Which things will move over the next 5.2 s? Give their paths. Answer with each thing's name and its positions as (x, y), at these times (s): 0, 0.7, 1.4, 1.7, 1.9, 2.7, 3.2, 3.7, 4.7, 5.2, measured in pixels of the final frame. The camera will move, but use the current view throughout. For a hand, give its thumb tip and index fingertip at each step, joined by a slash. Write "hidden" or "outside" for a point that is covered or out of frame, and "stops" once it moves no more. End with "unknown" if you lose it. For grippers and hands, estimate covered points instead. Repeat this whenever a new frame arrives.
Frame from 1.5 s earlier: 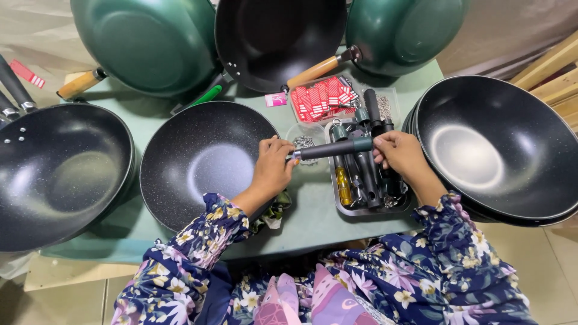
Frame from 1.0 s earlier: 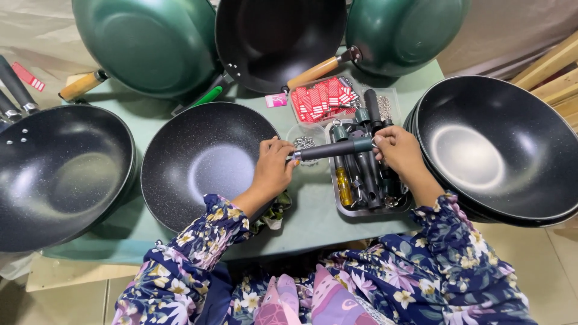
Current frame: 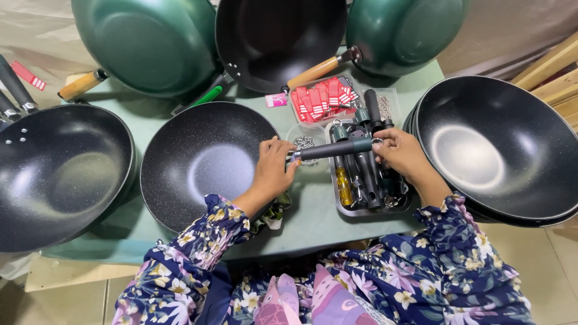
left hand: (298, 163)/(294, 150) (297, 163)/(293, 152) (298, 162)/(293, 152) (298, 162)/(294, 152) (298, 162)/(294, 152) (298, 161)/(294, 151) (298, 162)/(294, 153) (296, 164)/(291, 153) (386, 80)/(382, 95) (387, 79)/(383, 90)
right hand: (375, 148)/(376, 138) (375, 138)/(373, 145) (377, 135)/(372, 135) (375, 146)/(373, 135) (376, 149)/(374, 135) (374, 142)/(372, 132) (375, 152)/(374, 137) (389, 114)/(382, 104) (385, 95)/(381, 98) (385, 99)/(382, 103)

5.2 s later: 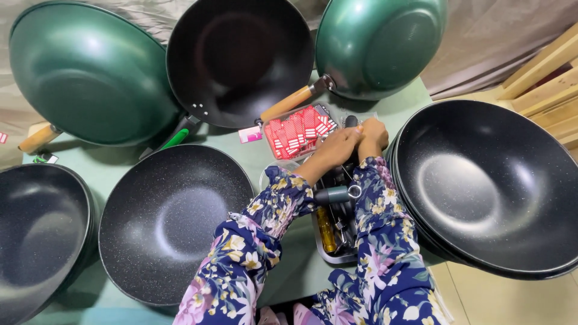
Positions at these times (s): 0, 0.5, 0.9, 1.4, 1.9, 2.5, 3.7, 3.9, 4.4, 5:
red and white patterned tag: hidden hidden hidden hidden hidden (300, 146) (281, 154) (273, 186) (277, 264) (274, 279)
thin silver ball chain: hidden (352, 131) (348, 111) (323, 114) hidden hidden (315, 122) (301, 152) (288, 239) (274, 269)
left hand: (362, 124)/(362, 130) (343, 127)/(344, 119) (344, 121)/(347, 114) (318, 117)/(320, 114) (288, 128)/(293, 132) (295, 130)/(299, 131) (279, 148)/(277, 147) (273, 180)/(271, 171) (272, 249)/(282, 234) (272, 266)/(279, 250)
right hand: (369, 128)/(367, 130) (364, 113)/(366, 112) (356, 108)/(350, 110) (328, 106)/(327, 108) (308, 131)/(309, 133) (309, 138)/(313, 134) (321, 115)/(312, 112) (309, 148)/(301, 144) (294, 233)/(281, 230) (289, 268)/(276, 269)

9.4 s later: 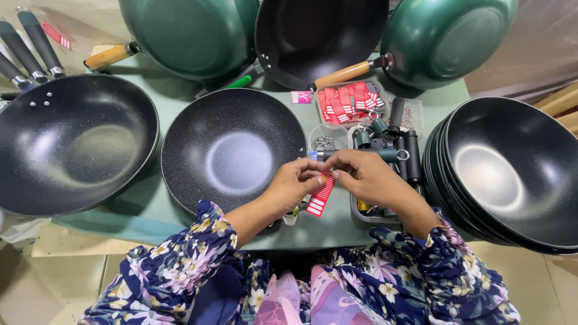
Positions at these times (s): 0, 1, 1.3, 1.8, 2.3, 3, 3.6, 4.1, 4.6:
red and white patterned tag: (321, 194) (319, 190) (318, 189) (307, 190) (301, 188) (313, 197) (361, 211) (394, 189) (390, 184)
thin silver ball chain: (327, 170) (323, 167) (323, 168) (316, 167) (311, 169) (321, 175) (368, 186) (395, 170) (391, 164)
left hand: (326, 180)/(326, 168) (323, 169)/(323, 163) (325, 172)/(321, 164) (313, 167)/(314, 161) (304, 161)/(307, 155) (315, 173)/(318, 163) (361, 185)/(367, 178) (392, 172)/(393, 172) (390, 161)/(389, 159)
right hand: (334, 172)/(325, 170) (326, 177)/(320, 160) (326, 178)/(319, 157) (323, 181)/(316, 160) (321, 182)/(314, 181) (329, 191)/(324, 180) (377, 183)/(374, 181) (399, 170)/(395, 170) (393, 160)/(387, 159)

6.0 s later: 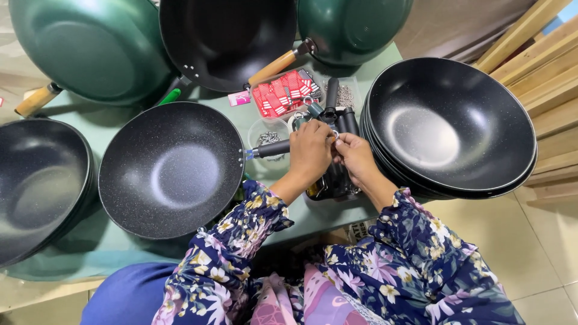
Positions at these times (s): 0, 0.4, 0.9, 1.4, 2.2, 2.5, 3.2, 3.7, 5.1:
left hand: (331, 140)/(330, 138) (333, 139)/(331, 139) (332, 138)/(330, 137) (334, 137)/(331, 138) (329, 130)/(328, 132) (332, 131)/(330, 134) (331, 132)/(334, 129) (331, 133)/(333, 124) (331, 134)/(334, 123)

